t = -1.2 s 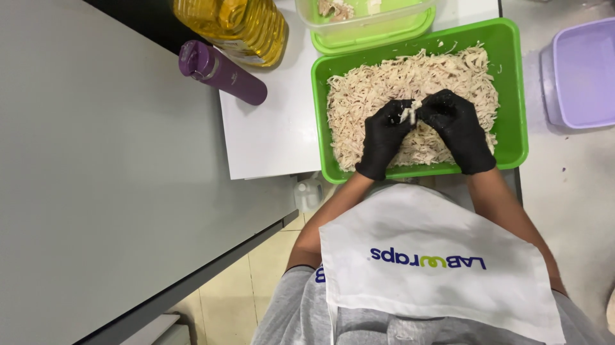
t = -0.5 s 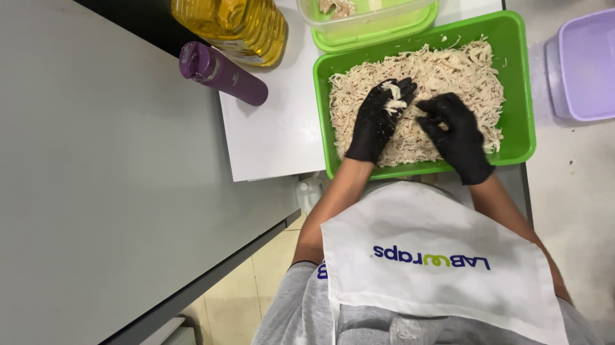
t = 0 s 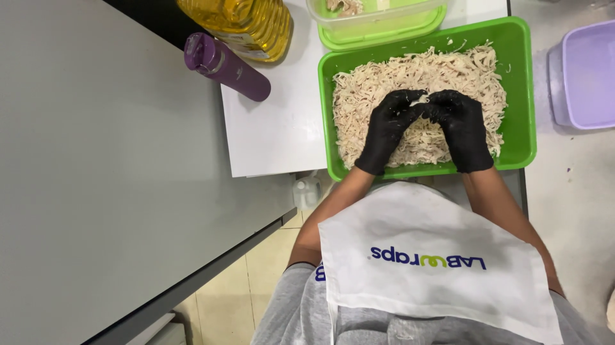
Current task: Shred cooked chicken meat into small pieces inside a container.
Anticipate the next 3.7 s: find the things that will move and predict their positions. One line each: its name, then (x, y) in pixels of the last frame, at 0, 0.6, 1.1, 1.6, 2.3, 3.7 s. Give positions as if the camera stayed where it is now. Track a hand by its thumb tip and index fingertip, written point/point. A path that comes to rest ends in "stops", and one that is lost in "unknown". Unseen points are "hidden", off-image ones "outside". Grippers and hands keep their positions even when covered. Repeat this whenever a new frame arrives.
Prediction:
pile of shredded chicken: (419, 101) (419, 101) (421, 107) (413, 107) (416, 115) (417, 108)
left hand: (418, 111)/(418, 95) (417, 109)/(414, 88) (387, 96)/(383, 76) (383, 142)/(381, 136) (383, 118)/(385, 111) (362, 151)/(364, 152)
right hand: (430, 110)/(429, 103) (419, 109)/(425, 97) (457, 94)/(457, 92) (414, 131)/(414, 126) (472, 114)/(474, 109) (483, 137)/(473, 117)

